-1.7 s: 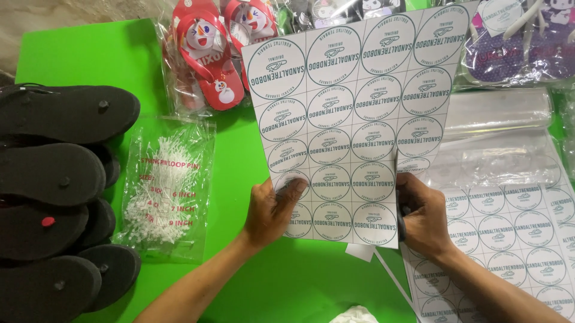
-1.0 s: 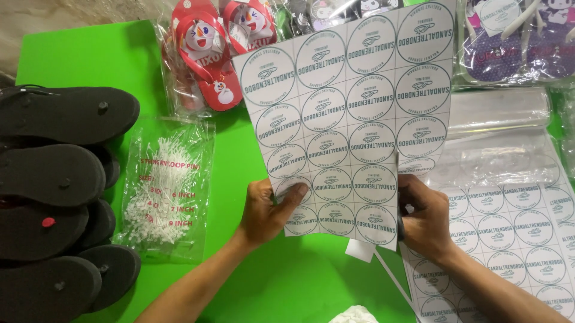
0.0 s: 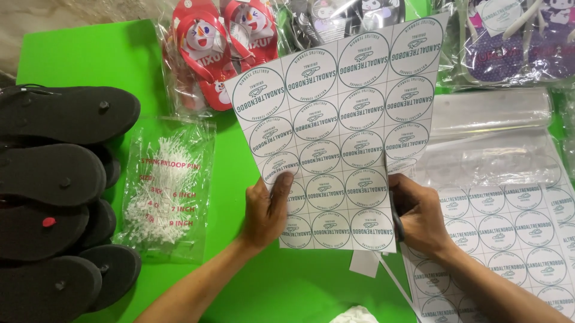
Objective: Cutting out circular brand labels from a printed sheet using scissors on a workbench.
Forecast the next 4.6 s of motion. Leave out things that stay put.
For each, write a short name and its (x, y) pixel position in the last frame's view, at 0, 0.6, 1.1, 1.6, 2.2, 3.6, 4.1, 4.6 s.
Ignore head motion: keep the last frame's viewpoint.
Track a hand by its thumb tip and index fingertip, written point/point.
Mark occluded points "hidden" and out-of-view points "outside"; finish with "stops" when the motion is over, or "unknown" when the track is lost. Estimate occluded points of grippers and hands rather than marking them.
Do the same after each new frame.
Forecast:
white sheet of circular labels: (337, 139) (336, 139) (342, 145) (344, 147) (347, 151) (350, 157) (352, 162) (355, 166)
black-handled scissors: (392, 196) (392, 196) (395, 197) (396, 196) (397, 195) (401, 193) stops
left hand: (285, 184)/(290, 197) (285, 182)/(291, 194) (290, 183)/(293, 198) (291, 185)/(293, 200) (292, 183)/(294, 200) (295, 184)/(295, 202) (298, 186)/(297, 204) (299, 189)/(297, 207)
right hand: (364, 215)/(370, 192) (370, 218)/(372, 190) (369, 216)/(375, 191) (368, 213)/(375, 188) (373, 212)/(378, 188) (376, 219)/(381, 185) (385, 221)/(385, 185) (383, 216)/(387, 184)

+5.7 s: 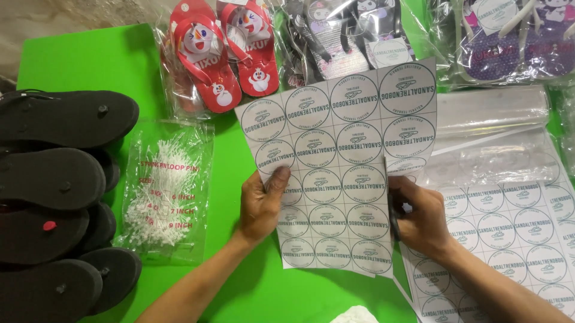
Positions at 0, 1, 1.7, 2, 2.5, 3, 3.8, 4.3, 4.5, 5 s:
white sheet of circular labels: (338, 170) (339, 178) (343, 184) (343, 183) (346, 191) (345, 191) (346, 197) stops
left hand: (288, 173)/(301, 182) (284, 182)/(287, 201) (288, 183)/(290, 202) (288, 183)/(289, 202) (291, 187)/(292, 204) (291, 187)/(292, 204) (298, 185)/(297, 203) stops
right hand: (374, 220)/(381, 190) (372, 220)/(374, 191) (370, 215)/(376, 190) (371, 216)/(375, 188) (372, 213)/(378, 188) (374, 215)/(379, 188) (374, 211)/(381, 187) stops

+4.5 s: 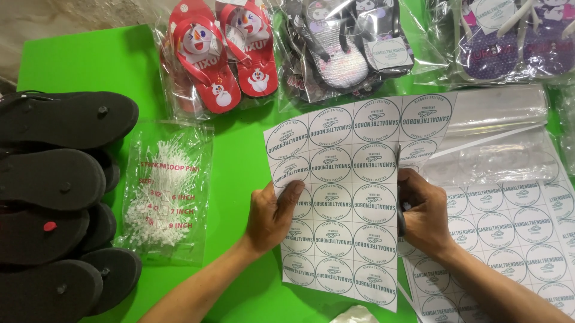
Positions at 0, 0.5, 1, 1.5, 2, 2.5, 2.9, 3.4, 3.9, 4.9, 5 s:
white sheet of circular labels: (346, 199) (346, 199) (346, 200) (346, 202) (346, 202) (346, 205) (345, 204) (346, 211) (344, 209) (347, 211) (347, 214)
black-handled scissors: (399, 191) (399, 191) (401, 190) (403, 188) (403, 187) (406, 185) (406, 185) (410, 184) (410, 183) (413, 181) (414, 180)
left hand: (299, 186)/(298, 204) (300, 184)/(297, 206) (300, 187)/(297, 206) (302, 188)/(299, 207) (303, 187)/(298, 207) (305, 187)/(302, 207) (307, 185)/(301, 207) (308, 192)/(301, 212) (309, 191)/(302, 211) (310, 195)/(300, 216) (309, 196)/(300, 217)
right hand: (375, 208)/(383, 183) (376, 208)/(385, 184) (374, 207)/(383, 180) (379, 207)/(387, 180) (378, 208)/(386, 181) (383, 211)/(389, 179) (380, 208)/(390, 180) (381, 205)/(393, 177) (382, 205)/(392, 177) (386, 198)/(396, 174) (385, 197)/(396, 172)

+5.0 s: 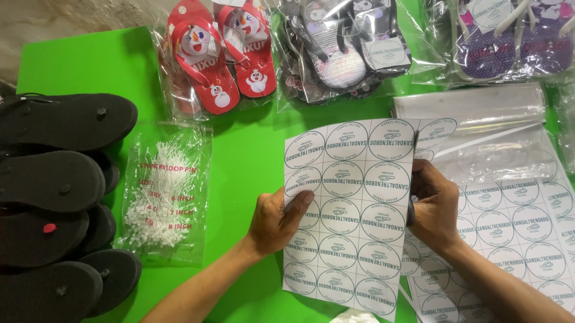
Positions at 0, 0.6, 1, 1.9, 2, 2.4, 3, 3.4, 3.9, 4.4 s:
white sheet of circular labels: (346, 214) (346, 214) (346, 215) (346, 215) (346, 214) (346, 217) (323, 181) (326, 148) (269, 95) (283, 80)
black-handled scissors: (412, 179) (414, 178) (416, 178) (417, 176) (417, 176) (418, 175) (415, 175) (416, 174) (389, 195) (363, 218)
left hand: (307, 196)/(299, 217) (311, 198)/(298, 220) (311, 197)/(301, 219) (313, 198)/(300, 220) (311, 197)/(302, 220) (313, 197)/(302, 219) (291, 173)/(289, 202) (315, 203)/(314, 189) (262, 164)/(278, 179) (273, 141)/(286, 163)
right hand: (383, 196)/(394, 171) (388, 193)/(398, 171) (389, 192)/(399, 172) (386, 189)/(397, 166) (387, 189)/(397, 166) (389, 192)/(400, 167) (389, 185)/(392, 162) (388, 183)/(397, 165) (360, 215)/(367, 184) (344, 244)/(345, 216)

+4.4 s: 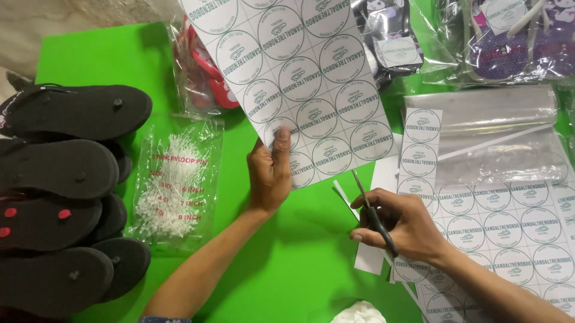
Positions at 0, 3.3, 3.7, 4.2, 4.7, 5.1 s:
white sheet of circular labels: (296, 76) (300, 88) (308, 92) (307, 91) (316, 95) (316, 95)
left hand: (285, 136)/(296, 158) (291, 140)/(298, 156) (293, 142)/(300, 158) (293, 140)/(299, 157) (300, 144)/(303, 163) (301, 145)/(303, 164)
right hand: (353, 239)/(354, 212) (354, 225)/(356, 203) (353, 229)/(355, 202) (356, 225)/(357, 203) stops

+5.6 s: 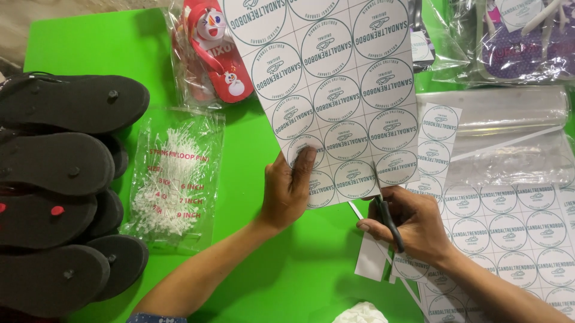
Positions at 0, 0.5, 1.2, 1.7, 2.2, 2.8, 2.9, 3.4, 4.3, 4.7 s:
white sheet of circular labels: (332, 95) (333, 95) (342, 99) (350, 104) (348, 105) (356, 108) (356, 108) (356, 107) (362, 113) (364, 116)
left hand: (312, 146)/(313, 165) (311, 146)/(314, 164) (318, 149)/(318, 169) (320, 164)/(324, 149) (319, 163)/(323, 146) (326, 162)/(324, 171) (327, 160)/(323, 181) (327, 159)/(323, 178) (331, 164)/(326, 185) (335, 167)/(329, 188)
right hand: (363, 224)/(369, 204) (364, 223)/(369, 205) (365, 222)/(372, 208) (362, 223)/(383, 210) (364, 219)/(380, 211) (372, 220)/(378, 202) (374, 220)/(379, 203) (375, 221)/(379, 201) (371, 223)/(374, 197) (368, 223)/(375, 195)

